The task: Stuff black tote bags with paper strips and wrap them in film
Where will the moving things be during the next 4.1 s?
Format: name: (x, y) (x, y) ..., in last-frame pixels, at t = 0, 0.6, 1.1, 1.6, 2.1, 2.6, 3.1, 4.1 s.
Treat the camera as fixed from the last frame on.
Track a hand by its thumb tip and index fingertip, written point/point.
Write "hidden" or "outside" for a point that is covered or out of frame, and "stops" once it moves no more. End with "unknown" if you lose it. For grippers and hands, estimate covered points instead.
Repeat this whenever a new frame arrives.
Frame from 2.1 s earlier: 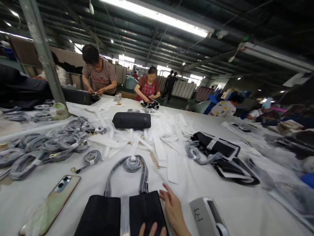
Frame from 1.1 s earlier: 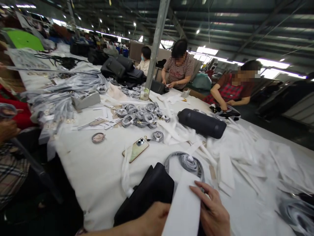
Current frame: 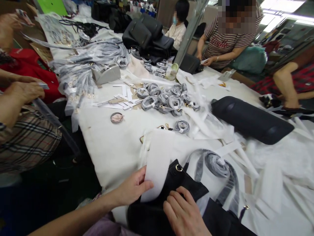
black tote bag: (196, 215) (196, 213) (188, 207) (192, 205) (192, 205) (196, 211) (198, 217) (200, 218)
white padding strip: (158, 165) (161, 171) (129, 221) (134, 225) (133, 220) (134, 207) (136, 195) (162, 173)
left hand: (154, 183)/(159, 171) (153, 181)/(155, 176) (118, 194)/(120, 203) (132, 217)/(127, 220) (132, 213)/(125, 217) unknown
right hand: (169, 202)/(166, 212) (162, 204)/(152, 199) (137, 212)/(131, 203) (134, 216)/(131, 210) (138, 212)/(137, 213) (138, 214)/(141, 212) (163, 202)/(161, 205) (161, 209)/(156, 203)

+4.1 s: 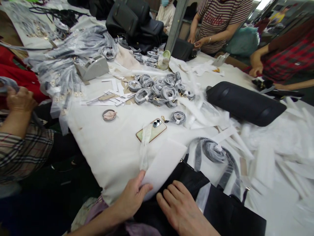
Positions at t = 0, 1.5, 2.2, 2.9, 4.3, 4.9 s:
black tote bag: (201, 206) (201, 207) (192, 212) (201, 215) (199, 226) (197, 221)
white padding strip: (161, 168) (151, 188) (143, 186) (160, 177) hidden hidden
left hand: (151, 184)/(151, 183) (141, 210)/(144, 191) (136, 207)/(132, 191) (159, 196)/(158, 184) outside outside
right hand: (163, 202)/(157, 197) (150, 187)/(161, 178) (155, 166)/(163, 172) (158, 165)/(160, 167) outside outside

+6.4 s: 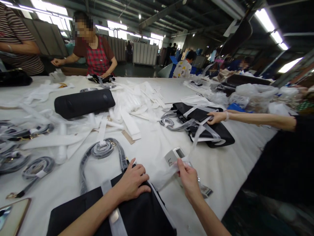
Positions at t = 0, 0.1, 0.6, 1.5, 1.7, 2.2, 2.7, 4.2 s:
long translucent film strip: (169, 172) (170, 171) (143, 213) (112, 225) (113, 225) outside (116, 235) (112, 234)
left hand: (151, 189)/(147, 182) (151, 189)/(148, 182) (151, 188)/(148, 180) outside outside outside outside outside
right hand: (178, 158)/(175, 165) (182, 157)/(179, 166) outside/(145, 233) outside outside (141, 203)/(146, 211) (150, 201)/(146, 192) outside

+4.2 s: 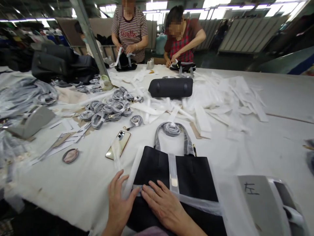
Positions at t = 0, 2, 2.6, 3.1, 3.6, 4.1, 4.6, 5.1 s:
long translucent film strip: (174, 197) (171, 202) (175, 203) (175, 204) (182, 204) (204, 215) (209, 224) (216, 228)
left hand: (132, 185)/(126, 178) (157, 201)/(166, 188) (163, 197)/(173, 185) (158, 195)/(162, 178) unknown

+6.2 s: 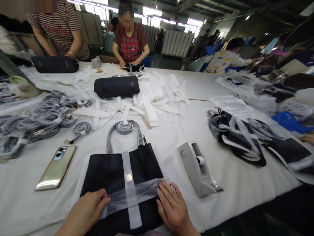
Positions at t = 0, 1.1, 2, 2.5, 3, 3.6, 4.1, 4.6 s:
long translucent film strip: (132, 195) (124, 194) (127, 190) (130, 189) (130, 189) (37, 216) (33, 219) (29, 223)
left hand: (107, 196)/(104, 205) (90, 202)/(88, 207) (63, 204)/(65, 203) (43, 210)/(47, 208) outside outside unknown
right hand: (161, 199)/(155, 189) (121, 206)/(108, 201) (96, 222)/(87, 202) (95, 221)/(88, 200) (101, 212)/(89, 200) (101, 211)/(92, 198) unknown

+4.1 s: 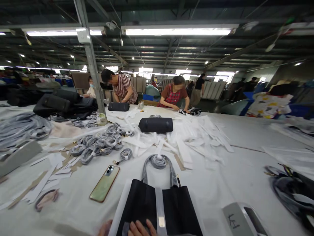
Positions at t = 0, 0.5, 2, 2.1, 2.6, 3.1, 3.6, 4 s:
long translucent film strip: (85, 226) (79, 228) outside outside outside outside outside outside

